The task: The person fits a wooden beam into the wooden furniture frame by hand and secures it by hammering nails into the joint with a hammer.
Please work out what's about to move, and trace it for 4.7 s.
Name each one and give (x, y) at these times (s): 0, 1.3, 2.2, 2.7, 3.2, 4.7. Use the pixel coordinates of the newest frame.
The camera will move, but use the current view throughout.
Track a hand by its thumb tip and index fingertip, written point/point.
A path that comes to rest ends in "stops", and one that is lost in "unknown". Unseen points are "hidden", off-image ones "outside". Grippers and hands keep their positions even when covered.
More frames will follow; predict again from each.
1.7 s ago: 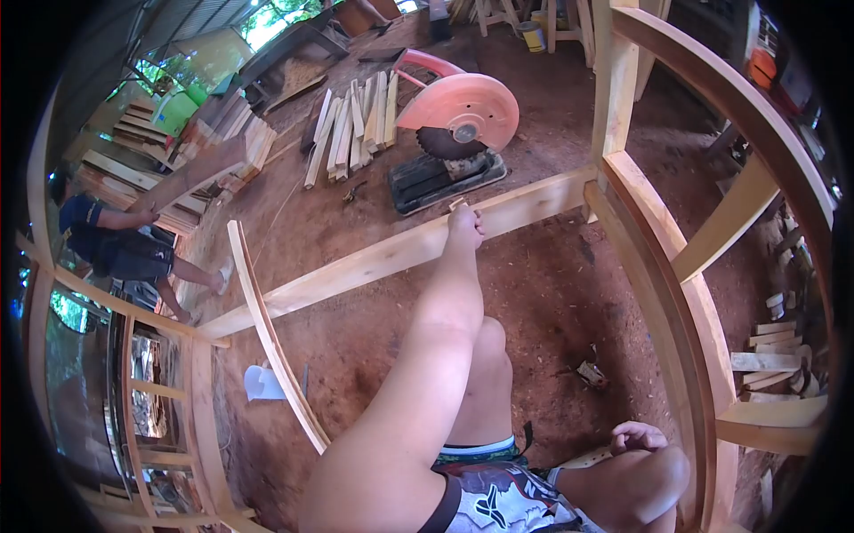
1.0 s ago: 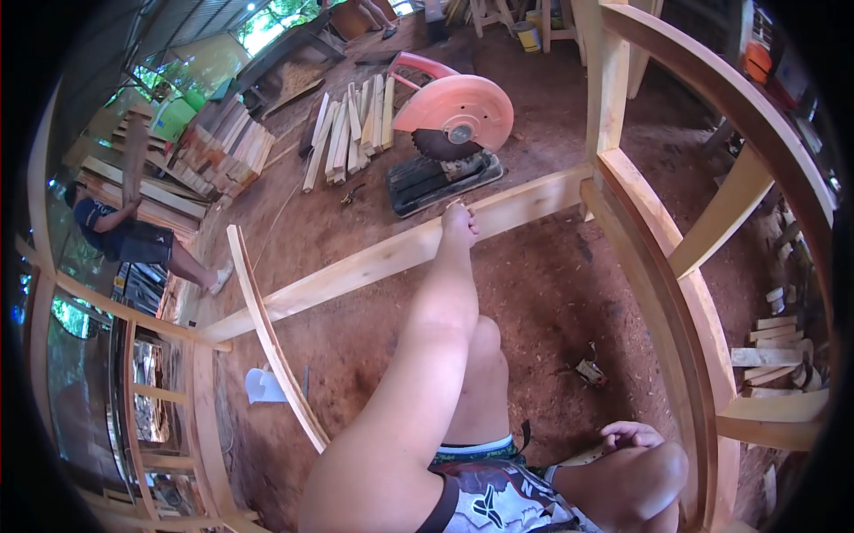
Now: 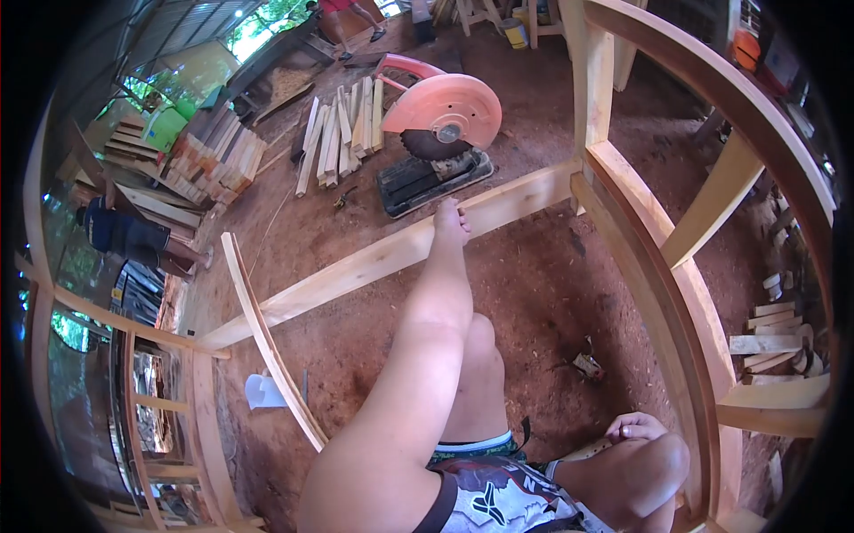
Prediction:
claw hammer with dark handle: hidden hidden outside outside outside (648, 499)
left hand: (454, 199)/(454, 201) (455, 206)/(458, 202) (425, 134)/(437, 150) (359, 19)/(383, 32) outside/(393, 6) (692, 484)/(718, 472)

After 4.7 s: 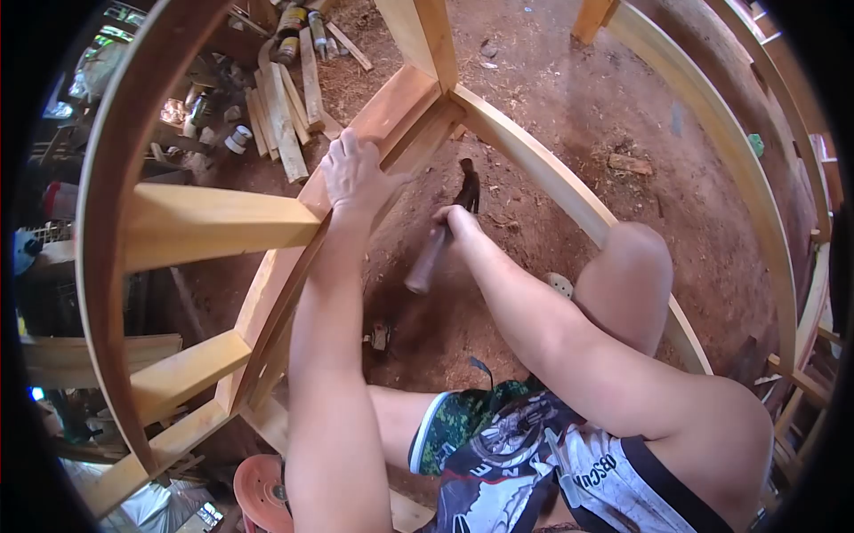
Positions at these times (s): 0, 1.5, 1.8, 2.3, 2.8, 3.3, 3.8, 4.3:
claw hammer with dark handle: (447, 229) (427, 220) (440, 220) (433, 205) (429, 205) (436, 213) stops
right hand: (435, 205)/(435, 210) (419, 210)/(425, 211) (433, 208)/(439, 211) (457, 172)/(456, 182) (442, 180)/(444, 187) (432, 200)/(434, 201) (435, 188)/(438, 192) (438, 177)/(444, 182)

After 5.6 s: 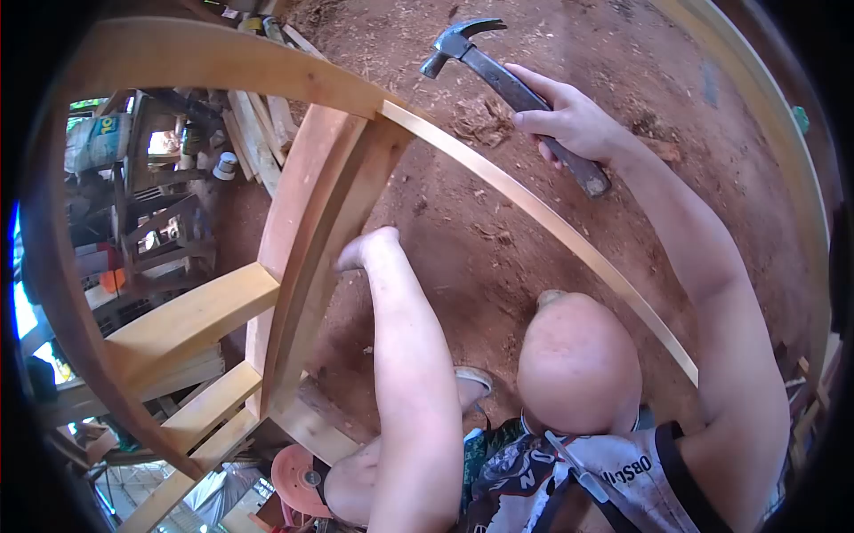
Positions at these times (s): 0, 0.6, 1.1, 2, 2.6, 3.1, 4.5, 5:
claw hammer with dark handle: (520, 100) (566, 59) (554, 71) (491, 118) (543, 75) (523, 82) (501, 122) (513, 99)
long wooden beam: (327, 266) (334, 245) (334, 243) (330, 246) (330, 244) (329, 247) (328, 252) (326, 254)
left hand: (330, 261)/(349, 243) (319, 241)/(326, 233) stops
right hand: (521, 119)/(506, 71) (541, 49)/(543, 22) (540, 73)/(537, 45) (514, 111)/(500, 77) (536, 78)/(529, 46) (521, 99)/(509, 70) (515, 116)/(501, 88) (521, 106)/(502, 79)

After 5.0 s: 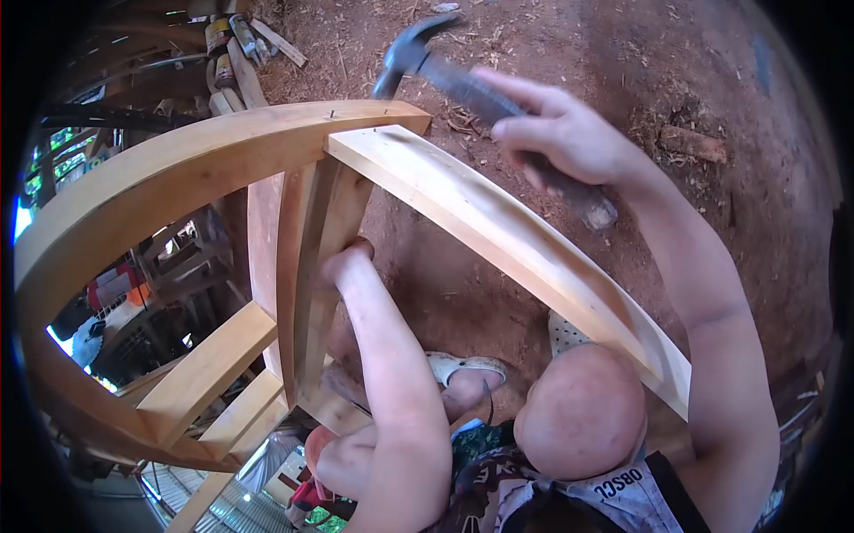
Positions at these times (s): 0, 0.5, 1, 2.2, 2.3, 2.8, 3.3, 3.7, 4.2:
claw hammer with dark handle: (496, 113) (539, 87) (478, 152) outside outside (262, 527) (357, 419) (349, 404) (340, 385)
long wooden beam: (327, 266) (327, 266) (332, 271) (309, 370) (309, 370) (309, 370) (309, 370) (312, 372) (314, 362)
left hand: (308, 272)/(319, 252) (306, 276)/(319, 256) (313, 266)/(332, 242) (337, 454)/(333, 451) (357, 457)/(355, 455) (396, 438)/(399, 433) (339, 454)/(348, 455) (301, 387)/(318, 379) (297, 378)/(311, 368)
right hand: (505, 130)/(481, 80) (510, 100)/(499, 43) (482, 168)/(460, 104) (261, 530)/(252, 529) outside (279, 524)/(258, 513) (355, 424)/(359, 418) (358, 407)/(362, 400) (355, 401)/(359, 394)

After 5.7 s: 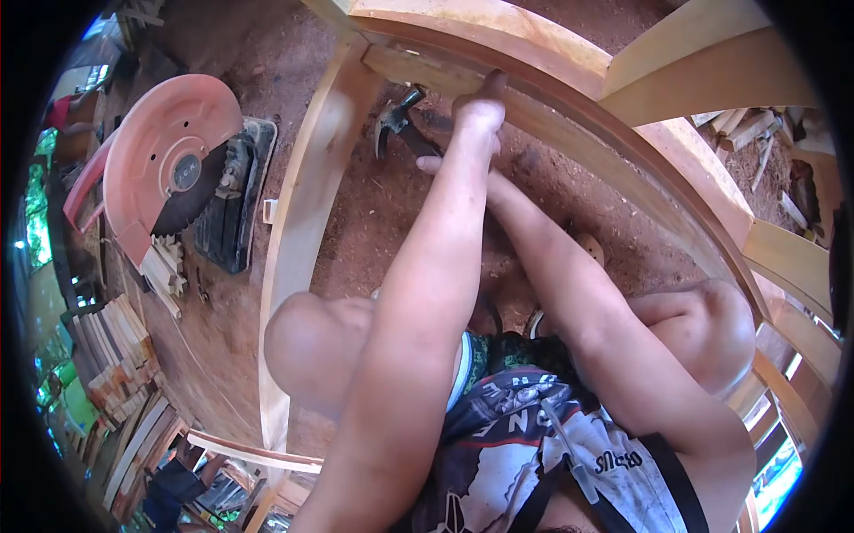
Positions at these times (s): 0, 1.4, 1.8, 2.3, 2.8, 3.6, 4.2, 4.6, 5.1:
claw hammer with dark handle: (420, 144) (472, 210) (472, 218) (473, 220) (469, 223) (473, 247) (409, 170) (424, 165) (518, 248)
long wooden beam: (580, 149) (592, 156) (589, 152) (589, 155) (591, 153) (561, 138) (527, 95) (539, 124) (569, 146)
left hand: (496, 67)/(494, 88) (507, 80)/(500, 80) (507, 79)/(501, 83) (506, 78)/(502, 85) (507, 80)/(504, 85) (478, 70)/(475, 85) (445, 96)/(471, 111) (448, 92)/(474, 109) (429, 89)/(465, 104)
right hand: (418, 168)/(421, 164) (432, 164)/(443, 139) (432, 166)/(444, 145) (432, 172)/(442, 147) (433, 173)/(447, 154) (442, 220)/(445, 234) (389, 209)/(406, 175) (419, 196)/(432, 177) (505, 305)/(504, 244)

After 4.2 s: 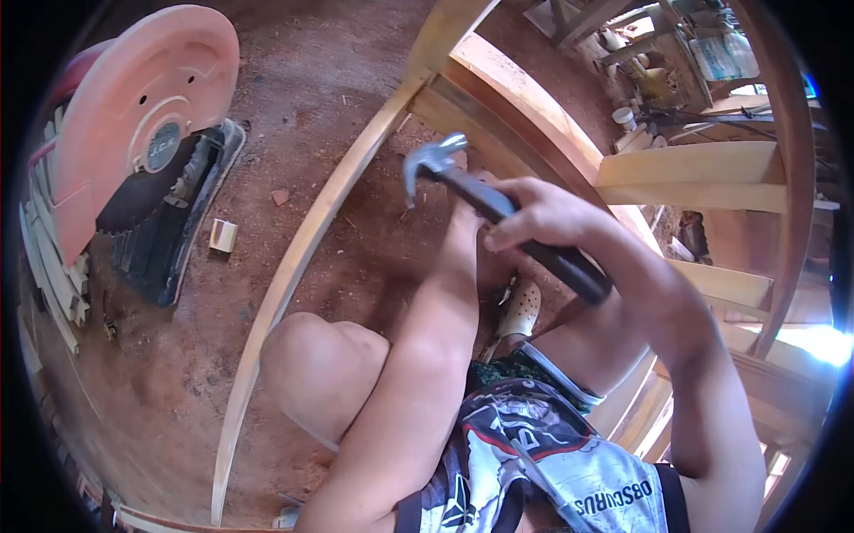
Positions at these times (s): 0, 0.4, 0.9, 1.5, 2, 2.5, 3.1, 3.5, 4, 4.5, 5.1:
claw hammer with dark handle: (504, 216) (487, 212) (563, 280) (595, 185) (338, 15) hidden hidden (341, 18) (352, 23) (357, 20) outside
long wooden beam: (520, 167) (528, 190) (545, 210) (528, 183) (511, 176) stops
left hand: (473, 155)/(485, 172) (472, 151)/(484, 170) (456, 144)/(473, 164) (427, 106)/(448, 129) (462, 96)/(458, 120) (467, 101)/(459, 131) (468, 101)/(459, 128) (470, 104)/(459, 133) (463, 97)/(460, 129) stops
right hand: (491, 245)/(484, 218) (489, 238)/(484, 223) (569, 317)/(551, 278) (588, 229)/(586, 184) (351, 13)/(355, 12) outside (335, 42)/(322, 21) (370, 42)/(353, 19) (376, 27)/(357, 21) (346, 36)/(316, 29) (315, 19)/(314, 13)

